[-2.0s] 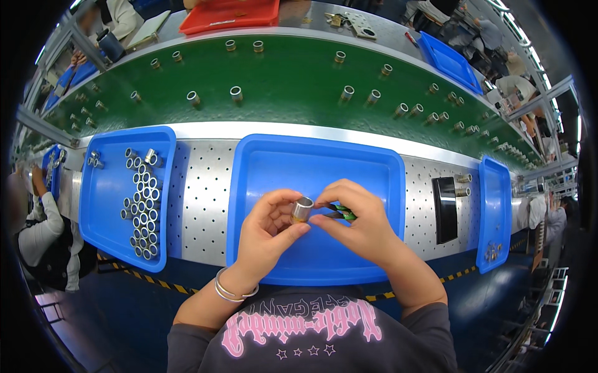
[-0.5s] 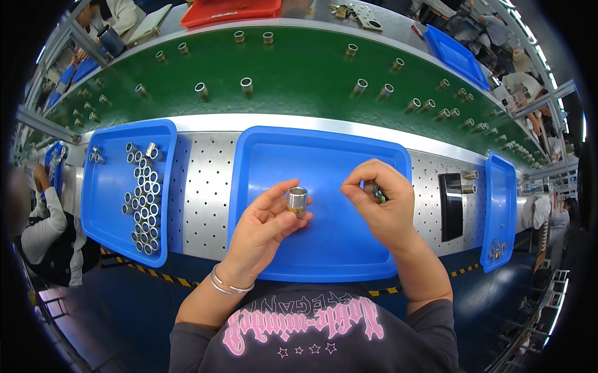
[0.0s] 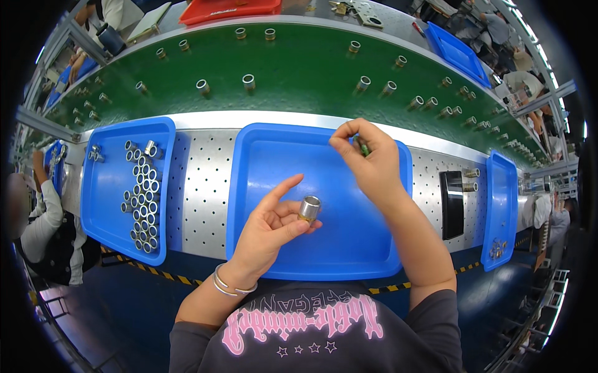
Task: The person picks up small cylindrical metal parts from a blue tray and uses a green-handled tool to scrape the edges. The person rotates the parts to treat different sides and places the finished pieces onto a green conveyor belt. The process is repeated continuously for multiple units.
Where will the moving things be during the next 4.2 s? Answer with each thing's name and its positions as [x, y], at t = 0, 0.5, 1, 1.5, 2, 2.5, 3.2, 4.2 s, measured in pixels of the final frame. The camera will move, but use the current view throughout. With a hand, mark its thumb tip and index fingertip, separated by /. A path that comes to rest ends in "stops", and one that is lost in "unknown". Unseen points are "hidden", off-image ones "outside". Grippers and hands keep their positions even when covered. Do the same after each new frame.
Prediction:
green-handled snips: [361, 145] [415, 150] [406, 163] [360, 144] [321, 201] [325, 203] [334, 205] [367, 191]
small cylindrical metal part: [309, 209] [297, 196] [298, 198] [287, 189] [287, 191] [293, 194] [298, 198] [290, 190]
left hand: [306, 222]/[302, 181] [293, 210]/[294, 179] [296, 213]/[296, 181] [288, 202]/[286, 173] [289, 207]/[283, 176] [293, 211]/[287, 178] [299, 215]/[292, 180] [284, 202]/[288, 173]
right hand: [336, 144]/[340, 139] [382, 156]/[378, 152] [355, 188]/[353, 171] [358, 147]/[344, 123] [316, 208]/[316, 196] [318, 208]/[319, 199] [314, 211]/[313, 202] [336, 194]/[341, 190]

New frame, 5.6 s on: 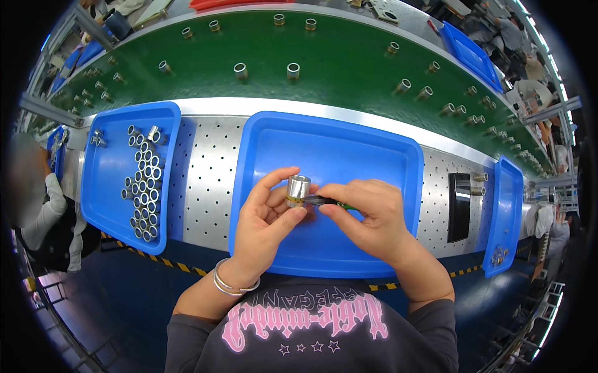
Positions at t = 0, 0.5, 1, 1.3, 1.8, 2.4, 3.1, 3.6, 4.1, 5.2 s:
green-handled snips: [333, 202] [333, 202] [358, 152] [372, 77] [358, 104] [342, 115] [325, 153] [329, 171] [338, 182] [315, 190]
small cylindrical metal part: [298, 189] [305, 192] [311, 146] [355, 73] stops
small cylindrical metal part: [155, 134] [155, 134] [155, 134] [155, 134] [154, 137] [152, 140] [292, 164] [297, 180] [286, 174] [276, 174]
left hand: [303, 210]/[295, 168] [305, 211]/[297, 168] [300, 211]/[287, 157] [221, 166]/[211, 128] [166, 137]/[163, 130] [154, 140]/[155, 132] [280, 160]/[290, 140] [283, 183]/[301, 162] [285, 190]/[290, 157] [272, 189]/[276, 156]
right hand: [327, 207]/[322, 194] [328, 208]/[324, 194] [338, 152]/[335, 141] [365, 76]/[367, 74] [342, 102]/[345, 99] [330, 112]/[335, 112] [302, 160]/[299, 158] [307, 183]/[302, 172] [310, 186]/[310, 176] [307, 191]/[304, 176]

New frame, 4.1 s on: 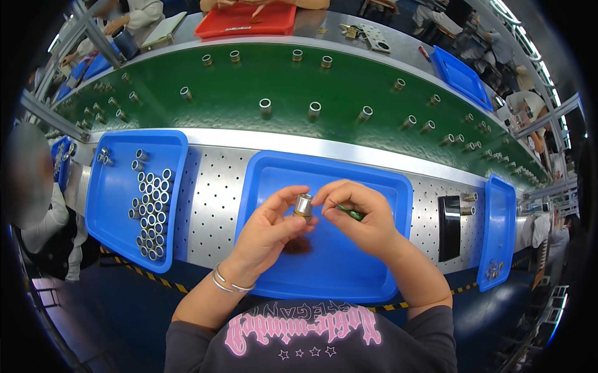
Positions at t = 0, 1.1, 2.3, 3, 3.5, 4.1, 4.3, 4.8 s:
green-handled snips: [350, 212] [329, 219] [329, 182] [364, 176] [346, 173] [318, 206] stops
small cylindrical metal part: [304, 205] [294, 205] [304, 214] [291, 203] [294, 206] [282, 195] [284, 198] [286, 200]
left hand: [302, 220]/[305, 189] [291, 218]/[293, 189] [302, 229]/[301, 193] [291, 216]/[292, 186] [295, 221]/[295, 191] [283, 208]/[281, 179] [286, 212]/[283, 183] unknown
right hand: [326, 216]/[327, 208] [321, 220]/[320, 207] [327, 183]/[325, 172] [339, 191]/[338, 185] [317, 197]/[313, 193] [310, 214]/[308, 198] [309, 212]/[309, 203] [312, 211]/[313, 205]

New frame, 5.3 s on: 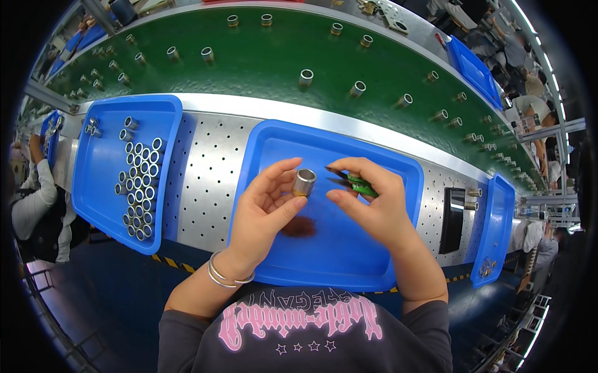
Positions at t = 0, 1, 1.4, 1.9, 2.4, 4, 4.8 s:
green-handled snips: [355, 184] [381, 187] [334, 200] [352, 198] [351, 206] [336, 195] [338, 93]
small cylindrical metal part: [304, 183] [312, 189] [303, 183] [311, 186] [309, 189] [312, 182] [318, 90]
left hand: [304, 202]/[297, 161] [307, 200]/[309, 171] [301, 192]/[302, 163] [300, 190]/[309, 165] [306, 202]/[311, 167] [311, 203]/[303, 161] [311, 236]/[327, 195]
right hand: [331, 191]/[336, 172] [355, 195]/[355, 198] [335, 200]/[328, 184] [335, 200]/[332, 184] [340, 203]/[333, 189] [332, 199]/[332, 189] [323, 95]/[323, 92]

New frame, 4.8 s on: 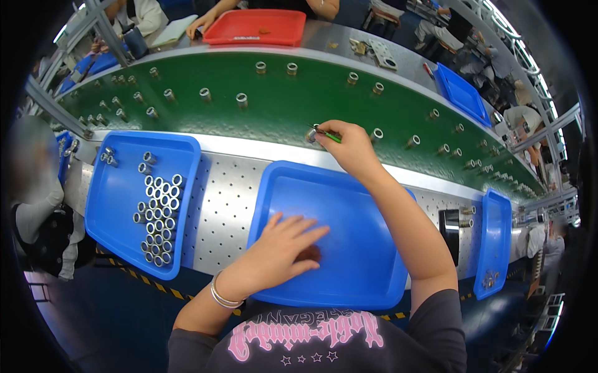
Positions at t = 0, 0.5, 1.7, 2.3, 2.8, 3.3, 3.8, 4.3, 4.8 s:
green-handled snips: [330, 135] [340, 153] [344, 148] [344, 147] [344, 146] [348, 147] [348, 140] [326, 122] [176, 113]
small cylindrical metal part: [312, 135] [299, 113] stops
left hand: [311, 261]/[323, 225] [338, 219]/[340, 204] [316, 202]/[319, 204] [336, 215]/[339, 209] [323, 196]/[327, 199] [316, 200]/[319, 204] [312, 187]/[289, 200] [309, 173]/[312, 160] [285, 176]/[280, 164]
right hand: [317, 139]/[317, 135] [324, 154]/[325, 152] [334, 156]/[332, 155] [333, 151]/[333, 155] [333, 154]/[332, 152] [333, 153]/[331, 152] [334, 142]/[331, 149] [311, 122]/[303, 126] [179, 117]/[175, 111]

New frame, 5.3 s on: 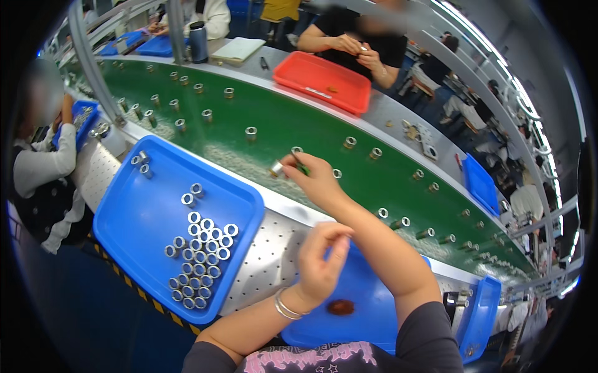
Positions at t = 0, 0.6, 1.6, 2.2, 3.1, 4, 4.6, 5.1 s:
green-handled snips: [301, 166] [398, 255] [396, 258] [388, 262] [406, 253] [422, 239] [443, 268] [385, 257]
small cylindrical metal part: [277, 169] [377, 255] [368, 245] [356, 234] [373, 252] [377, 259] [371, 260] [365, 242]
left hand: [342, 238]/[345, 231] [366, 259]/[371, 241] [360, 251]/[359, 231] [349, 239]/[347, 218] [362, 260]/[366, 239] [365, 270]/[371, 245] [358, 269]/[368, 248] [358, 252]/[357, 228]
right hand: [285, 171]/[284, 167] [382, 256]/[378, 250] [375, 261]/[374, 260] [370, 268]/[369, 265] [388, 254]/[385, 253] [406, 236]/[402, 235] [424, 274]/[419, 270] [376, 260]/[379, 248]

